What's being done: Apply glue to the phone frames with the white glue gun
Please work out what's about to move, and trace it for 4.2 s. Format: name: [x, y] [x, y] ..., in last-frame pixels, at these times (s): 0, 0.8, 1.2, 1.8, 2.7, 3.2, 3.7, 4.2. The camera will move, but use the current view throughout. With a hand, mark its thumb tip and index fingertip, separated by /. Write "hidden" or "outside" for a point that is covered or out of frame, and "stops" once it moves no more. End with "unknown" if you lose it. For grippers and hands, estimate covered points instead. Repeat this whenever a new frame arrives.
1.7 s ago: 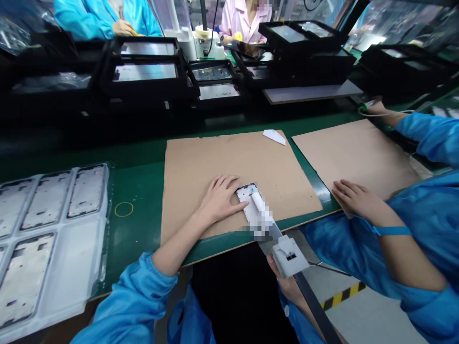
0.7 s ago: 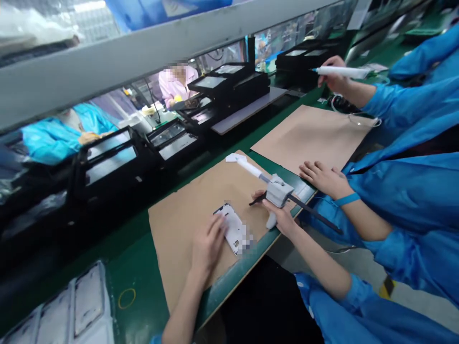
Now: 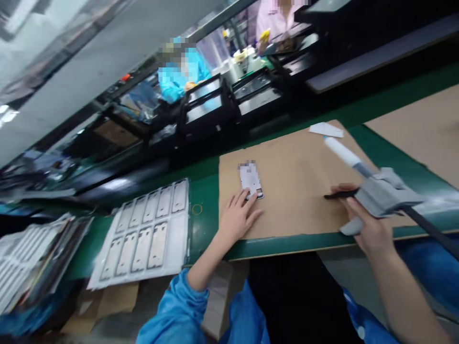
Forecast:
white glue gun: [382, 194] [380, 196] [382, 196] [380, 194] [372, 187] [367, 184] [372, 181] [380, 185]
silver phone frame: [250, 180] [248, 198] [248, 197] [254, 125] stops
silver phone frame: [158, 245] [158, 245] [158, 245] [158, 245] [156, 245] [199, 231] [269, 207] [272, 216]
left hand: [260, 211]/[257, 194] [253, 233]/[253, 216] [257, 227]/[255, 221] [224, 221]/[222, 210] [160, 233]/[151, 234] unknown

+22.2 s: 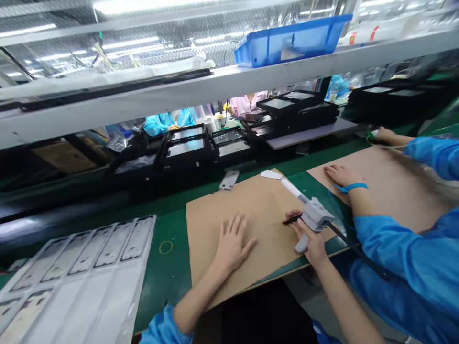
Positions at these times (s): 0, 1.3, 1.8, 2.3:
silver phone frame: [25, 317] [23, 336] [49, 298] hidden
left hand: [252, 237]/[247, 215] [44, 326]/[14, 342] [76, 288]/[50, 310] unknown

